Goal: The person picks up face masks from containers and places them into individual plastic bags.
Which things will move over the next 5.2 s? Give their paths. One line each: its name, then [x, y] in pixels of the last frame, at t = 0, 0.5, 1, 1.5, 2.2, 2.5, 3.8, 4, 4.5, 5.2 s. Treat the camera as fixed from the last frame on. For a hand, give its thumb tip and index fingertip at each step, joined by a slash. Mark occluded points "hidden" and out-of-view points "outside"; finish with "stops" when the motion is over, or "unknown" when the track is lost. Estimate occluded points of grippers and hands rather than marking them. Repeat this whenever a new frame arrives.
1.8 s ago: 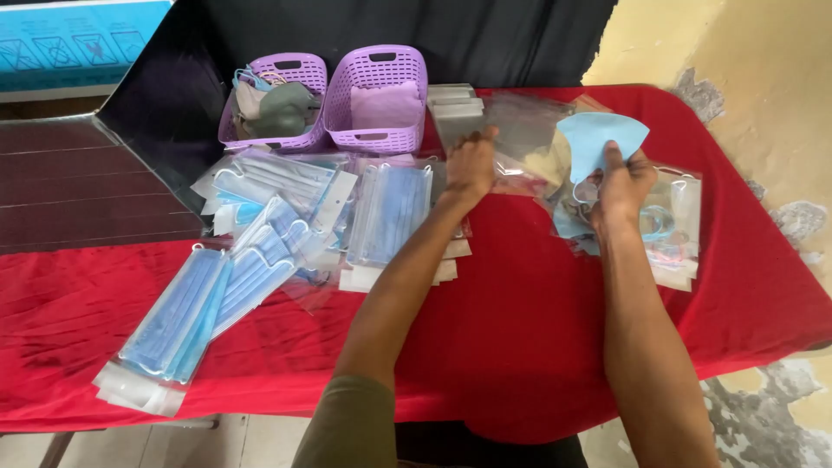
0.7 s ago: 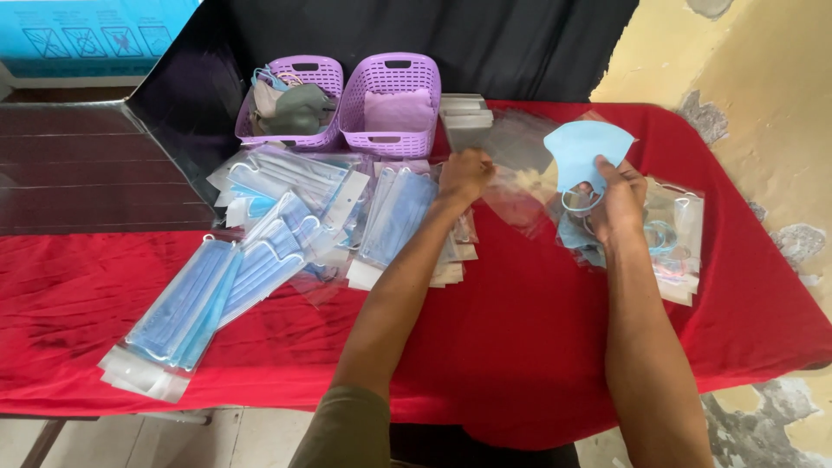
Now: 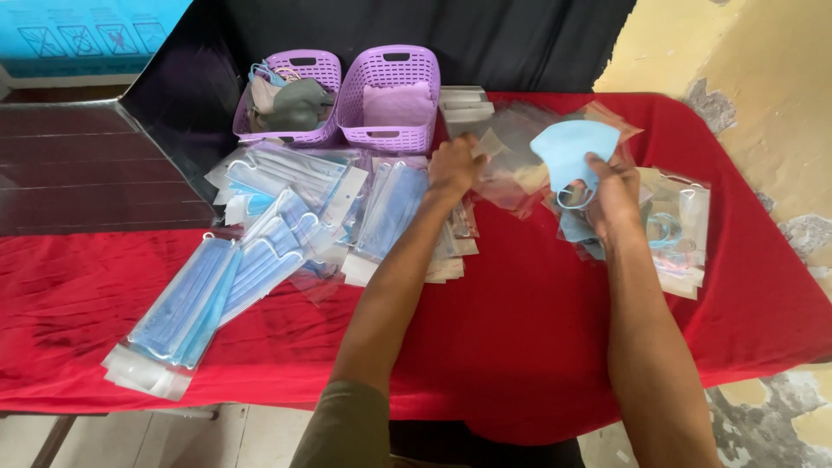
light blue folded face mask: [573, 148] [541, 164] [525, 165] [572, 137] [501, 159] [512, 152] [516, 151] [507, 155] [488, 163] [506, 162]
clear plastic bag: [510, 159] [507, 161] [500, 163] [492, 138] [482, 116] [468, 138] [430, 133] [417, 130] [440, 128] [488, 121]
left hand: [485, 158]/[483, 149] [486, 151]/[493, 146] [493, 156]/[499, 150] [457, 117]/[457, 115] [419, 120]/[465, 112] [449, 139]/[464, 135] [411, 125]/[418, 114] [404, 126]/[411, 113] [423, 132]/[432, 116] [478, 137]/[489, 128]
right hand: [586, 153]/[587, 151] [562, 158]/[566, 154] [544, 157]/[553, 153] [592, 133]/[587, 126] [518, 156]/[517, 149] [534, 150]/[530, 149] [524, 153]/[527, 150] [515, 157]/[518, 153] [497, 165]/[499, 161] [510, 158]/[510, 154]

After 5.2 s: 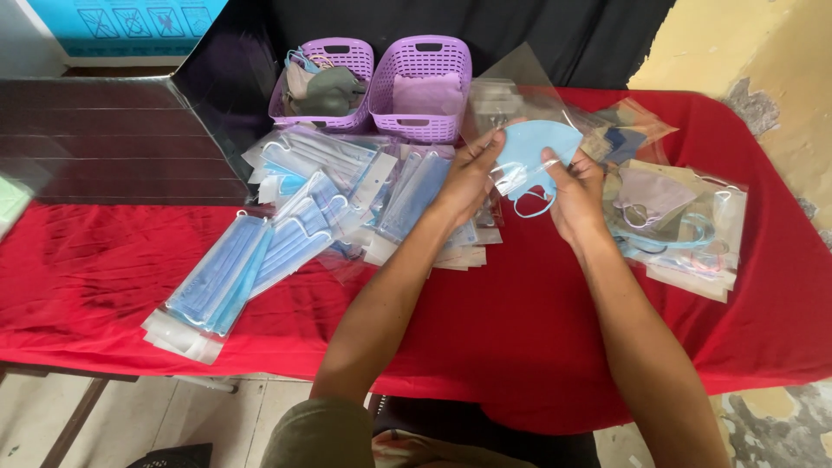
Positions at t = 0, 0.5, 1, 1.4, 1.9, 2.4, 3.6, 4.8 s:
light blue folded face mask: [536, 152] [526, 165] [516, 170] [521, 171] [526, 159] [519, 164] [511, 169] [525, 169]
clear plastic bag: [520, 110] [528, 138] [521, 147] [526, 157] [530, 153] [525, 159] [519, 167] [523, 174]
left hand: [510, 125]/[521, 118] [485, 127]/[490, 106] [490, 137]/[484, 124] [499, 166]/[496, 146] [508, 172]/[502, 141] [506, 166]/[505, 146] [497, 152]/[502, 155] [496, 192]/[512, 187]
right hand: [540, 149]/[541, 145] [532, 155]/[538, 156] [518, 165]/[525, 165] [520, 161]/[526, 165] [529, 163]/[536, 166] [519, 165]/[533, 176] [525, 174]/[540, 177] [549, 165]/[551, 157]

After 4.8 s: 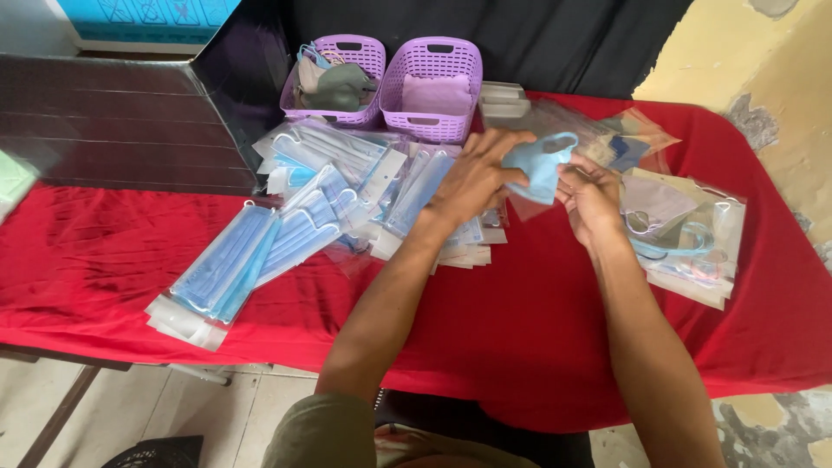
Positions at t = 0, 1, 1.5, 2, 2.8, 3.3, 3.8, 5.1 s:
light blue folded face mask: [536, 169] [522, 185] [521, 202] [707, 133] [641, 197] [637, 194] [652, 195] [652, 195]
clear plastic bag: [533, 174] [524, 186] [524, 200] [708, 135] [643, 199] [640, 195] [658, 199] [658, 199]
clear plastic bag: hidden hidden hidden [548, 145] [548, 145] [548, 145] [539, 145] [528, 170]
left hand: [507, 190]/[524, 185] [522, 169]/[518, 169] [527, 180]/[533, 178] [497, 146]/[499, 132] [487, 176]/[487, 168] [483, 180]/[482, 176] [487, 185]/[485, 178] [535, 166]/[531, 158]
right hand: [559, 167]/[562, 159] [550, 160]/[567, 138] [543, 172]/[594, 114] [772, 154]/[750, 157] [626, 191]/[649, 157] [670, 179]/[659, 174] [545, 180]/[550, 161] [544, 169]/[544, 159]

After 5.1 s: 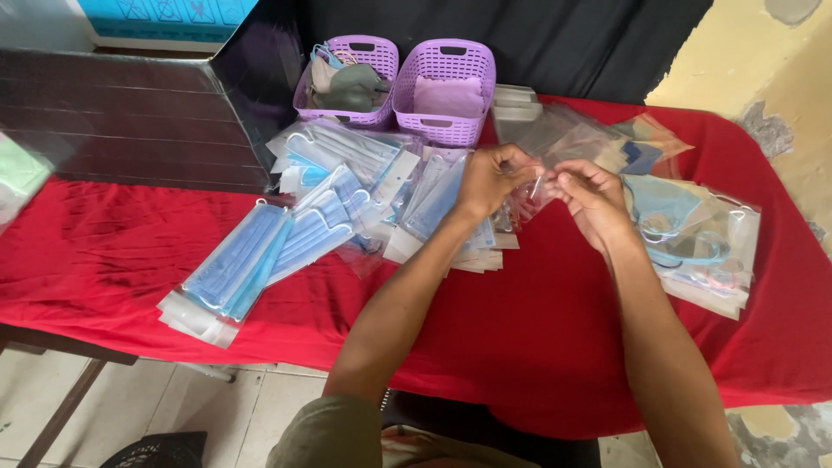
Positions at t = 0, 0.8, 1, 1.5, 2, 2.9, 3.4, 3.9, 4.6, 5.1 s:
clear plastic bag: [543, 175] [579, 151] [590, 155] [590, 139] [586, 142] [559, 173] [540, 176] [543, 172] [532, 145] [448, 116]
gray-green folded face mask: [350, 88] [350, 88] [350, 88] [358, 79] [357, 79] [356, 50] [516, 185] [532, 177] stops
left hand: [549, 172]/[545, 164] [482, 110]/[486, 107] [399, 87]/[406, 78] [382, 90]/[365, 98] [380, 104]/[351, 95] [346, 55]/[338, 41] [517, 183]/[518, 174] [531, 162]/[516, 129] [506, 151]/[503, 149] [450, 123]/[449, 135]
right hand: [557, 175]/[558, 164] [586, 162]/[583, 165] [590, 160]/[591, 168] [594, 149]/[595, 150] [590, 155]/[590, 151] [561, 169]/[556, 171] [536, 179]/[535, 173] [548, 169]/[547, 167] [560, 163]/[552, 161] [565, 167]/[552, 165]

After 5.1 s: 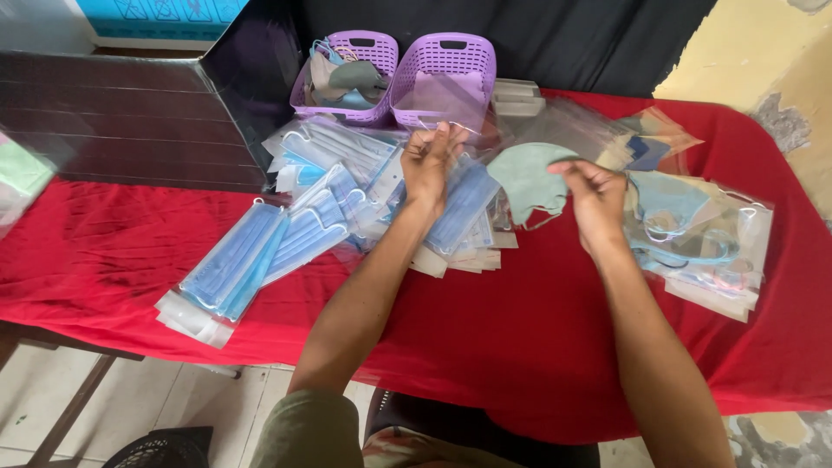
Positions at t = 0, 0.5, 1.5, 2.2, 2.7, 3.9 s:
clear plastic bag: [442, 114] [448, 126] [512, 146] [516, 157] [512, 148] [499, 173]
gray-green folded face mask: [529, 177] [520, 166] [512, 185] [515, 182] [511, 171] [506, 191]
left hand: [445, 122]/[444, 133] [450, 126]/[454, 134] [502, 169]/[509, 127] [490, 164]/[501, 126] [484, 158]/[491, 118] [471, 139]/[496, 137]
right hand: [563, 166]/[550, 164] [556, 173]/[543, 152] [530, 175]/[528, 171] [531, 173]/[539, 196] [532, 182]/[532, 185] [541, 180]/[539, 192]

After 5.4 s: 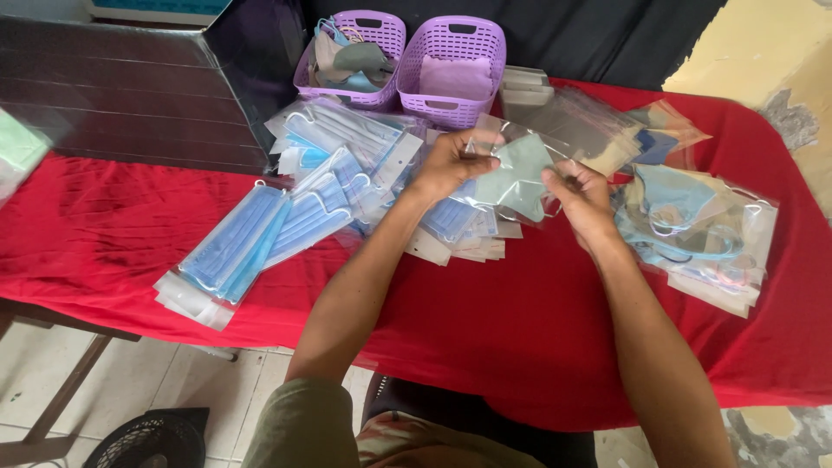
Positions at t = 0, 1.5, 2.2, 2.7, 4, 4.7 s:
gray-green folded face mask: [515, 177] [534, 173] [522, 181] [523, 176] [508, 171] [506, 177]
left hand: [502, 165]/[504, 136] [486, 145]/[504, 134] [503, 166]/[509, 144] [500, 164]/[509, 142] [500, 153]/[498, 120] [509, 161]/[512, 121]
right hand: [538, 171]/[542, 179] [574, 162]/[578, 155] [556, 161]/[571, 153] [547, 170]/[578, 143] [557, 164]/[554, 148] [529, 183]/[536, 158]

